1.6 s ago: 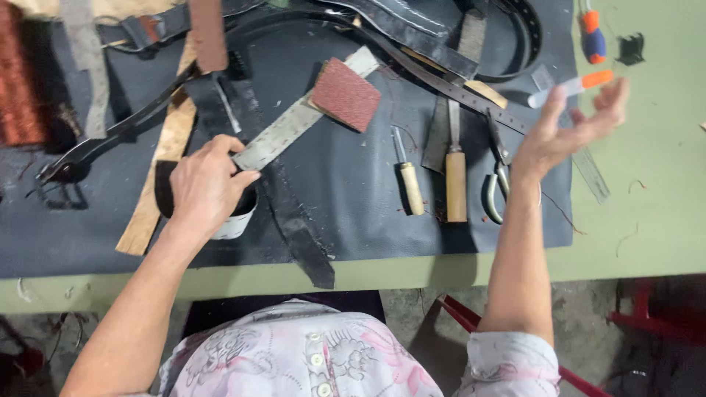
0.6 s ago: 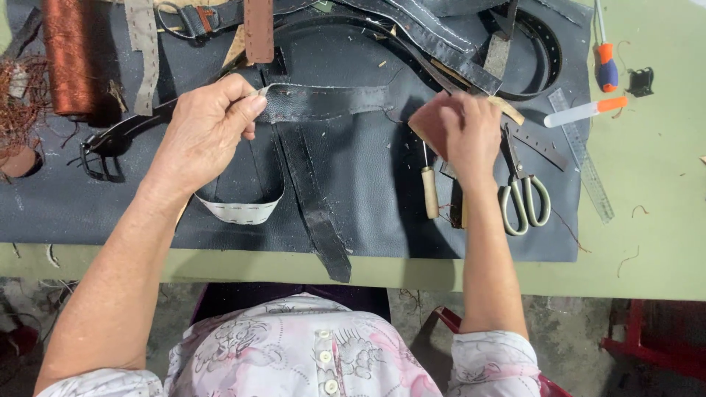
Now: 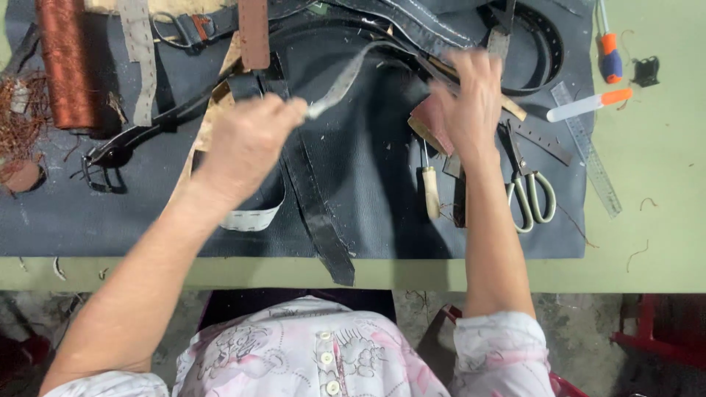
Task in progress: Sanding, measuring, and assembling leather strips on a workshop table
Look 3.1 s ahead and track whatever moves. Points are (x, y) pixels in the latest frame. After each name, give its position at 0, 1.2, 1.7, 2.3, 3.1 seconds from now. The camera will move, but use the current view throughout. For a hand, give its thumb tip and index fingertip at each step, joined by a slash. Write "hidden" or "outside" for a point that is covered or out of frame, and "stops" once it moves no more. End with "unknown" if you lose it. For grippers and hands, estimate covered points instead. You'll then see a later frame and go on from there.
reddish-brown folded sandpaper: (432, 121) (342, 148) (355, 151) (498, 83) (449, 115)
black leather strip with pale backing and loose threads: (325, 101) (319, 168) (320, 163) (343, 139) (297, 137)
left hand: (305, 117)/(301, 110) (298, 178)/(301, 180) (304, 175)/(298, 180) (331, 160)/(339, 154) (262, 141)/(260, 130)
right hand: (433, 83)/(445, 53) (348, 158)/(343, 160) (351, 165)/(348, 167) (497, 95)/(517, 79) (443, 113)/(451, 100)

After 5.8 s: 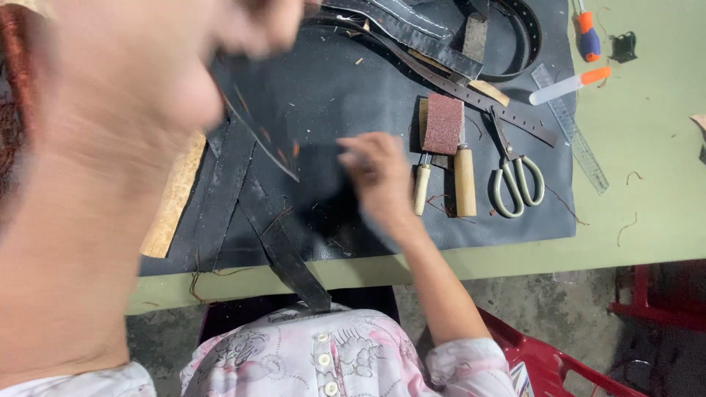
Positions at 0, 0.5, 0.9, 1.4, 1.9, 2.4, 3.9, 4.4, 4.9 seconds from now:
black stitched leather strip with white backing: hidden (316, 134) (285, 130) (313, 134) (330, 135) (314, 136) (353, 101) (333, 67) (344, 94)
right hand: (347, 158)/(340, 141) (429, 136)/(458, 117) (437, 130)/(468, 99) (339, 119)/(320, 93) (399, 106)/(410, 113) (433, 110)/(437, 107) (433, 58)/(429, 65) unknown

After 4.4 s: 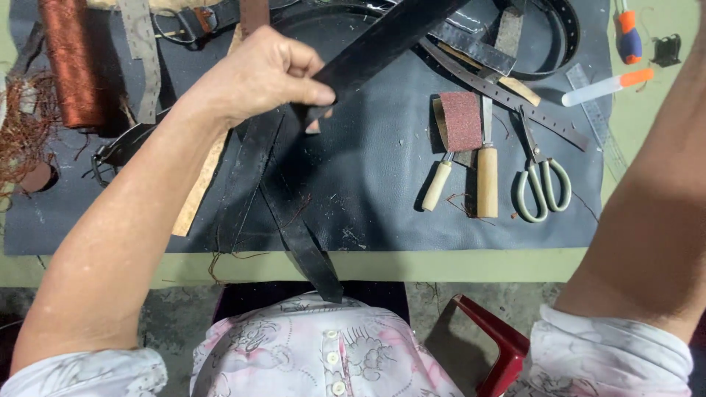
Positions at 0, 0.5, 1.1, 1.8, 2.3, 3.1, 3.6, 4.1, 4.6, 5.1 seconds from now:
black stitched leather strip with white backing: (364, 57) (371, 88) (386, 101) (419, 130) (441, 136) (356, 175) (358, 161) stops
black leather strip with grey backing: (145, 53) (145, 53) (145, 53) (145, 53) (145, 53) (145, 53) (139, 36) (250, 44) (378, 53) (283, 27)
left hand: (336, 103)/(320, 107) (288, 156)/(286, 152) (248, 200)/(261, 198) (252, 199)/(252, 217) (302, 241)/(292, 245) (372, 120)/(360, 126) (156, 78)/(135, 58) (141, 57)/(141, 59) (358, 106)/(362, 91) (283, 68)/(281, 46)

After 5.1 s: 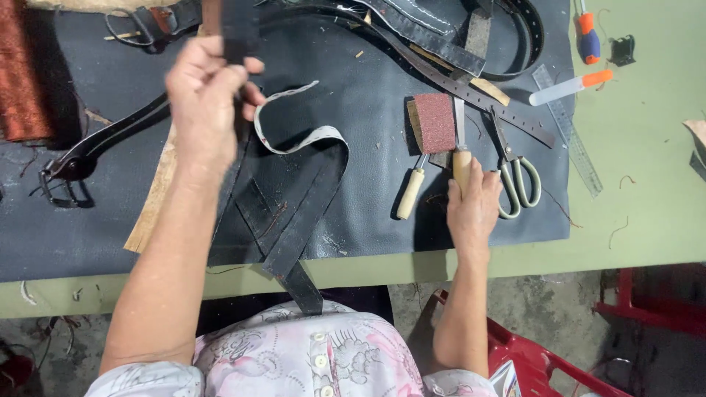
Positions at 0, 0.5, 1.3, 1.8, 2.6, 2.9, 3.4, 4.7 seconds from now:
reddish-brown folded sandpaper: (435, 122) (435, 122) (435, 122) (435, 122) (435, 122) (435, 122) (435, 122) (381, 104)
black stitched leather strip with white backing: (331, 163) (324, 158) (360, 112) (362, 149) (304, 160) (295, 138) (298, 158) (329, 132)
black leather strip with grey backing: (239, 33) (163, 61) stops
wooden-handled chisel: (461, 160) (483, 213) (425, 135) (429, 146) (474, 194) (483, 169) (468, 150) (468, 150)
left hand: (244, 74)/(240, 52) (277, 97)/(261, 94) (371, 23)/(371, 32) outside outside/(312, 26) (303, 2)/(316, 17) (348, 83)/(355, 73) (326, 133)/(324, 143)
right hand: (455, 184)/(474, 162) (476, 238)/(474, 216) (420, 150)/(403, 134) (415, 163)/(389, 165) (451, 209)/(449, 207) (468, 186)/(484, 188) (437, 168)/(440, 125) (382, 103)/(387, 93)

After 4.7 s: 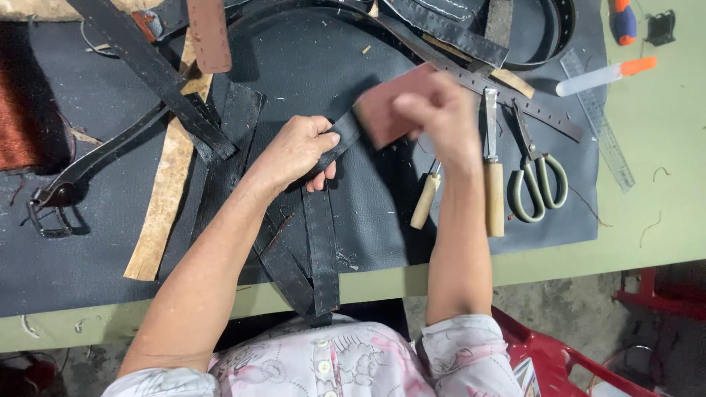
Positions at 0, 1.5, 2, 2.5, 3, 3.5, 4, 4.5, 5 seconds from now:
reddish-brown folded sandpaper: (397, 105) (416, 91) (352, 117) (385, 100) (358, 115) (392, 99) (407, 89) (357, 118) (411, 89)
black stitched leather strip with white backing: (340, 138) (337, 122) (303, 141) (325, 124) (306, 132) (325, 119) (334, 120) (305, 136) (334, 106)
left hand: (336, 138)/(335, 150) (317, 127)/(324, 135) (310, 124)/(316, 117) (308, 121)/(316, 116) (307, 120)/(315, 118) (308, 114)/(314, 112) (314, 133)/(314, 112) (315, 138)/(313, 113) (311, 129)/(311, 117)
right hand: (398, 103)/(403, 91) (416, 81)/(418, 74) (361, 101)/(372, 91) (383, 86)/(392, 81) (364, 103)/(373, 93) (389, 88)/(404, 76) (394, 87)/(414, 70) (358, 112)/(369, 85) (399, 88)/(421, 70)

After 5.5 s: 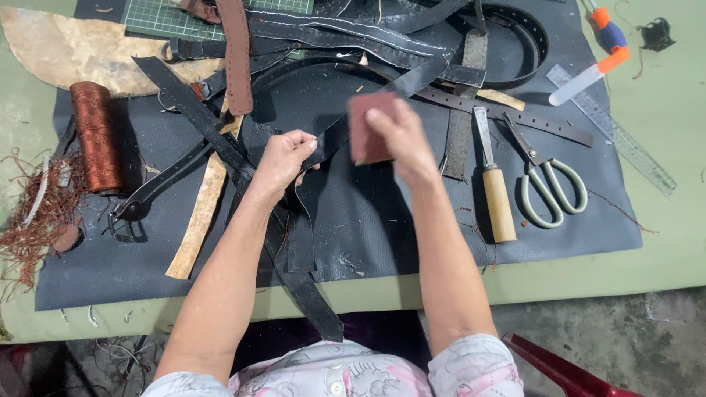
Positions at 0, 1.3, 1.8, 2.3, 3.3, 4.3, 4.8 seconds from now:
reddish-brown folded sandpaper: (372, 127) (331, 138) (335, 137) (370, 119) (345, 105) (338, 112) (455, 72)
black stitched leather strip with white backing: (334, 138) (370, 96) (374, 93) (327, 137) (396, 80) (406, 95) (359, 114)
left hand: (316, 144)/(320, 144) (314, 162)/(316, 151) (296, 163)/(301, 161) (296, 184)/(298, 161) (295, 143)/(306, 136) (284, 135)/(288, 133) (307, 200)/(307, 198)
right hand: (369, 116)/(382, 105) (339, 125)/(348, 111) (333, 126)/(347, 109) (372, 109)/(380, 97) (342, 103)/(347, 90) (340, 111)/(345, 88) (448, 80)/(468, 66)

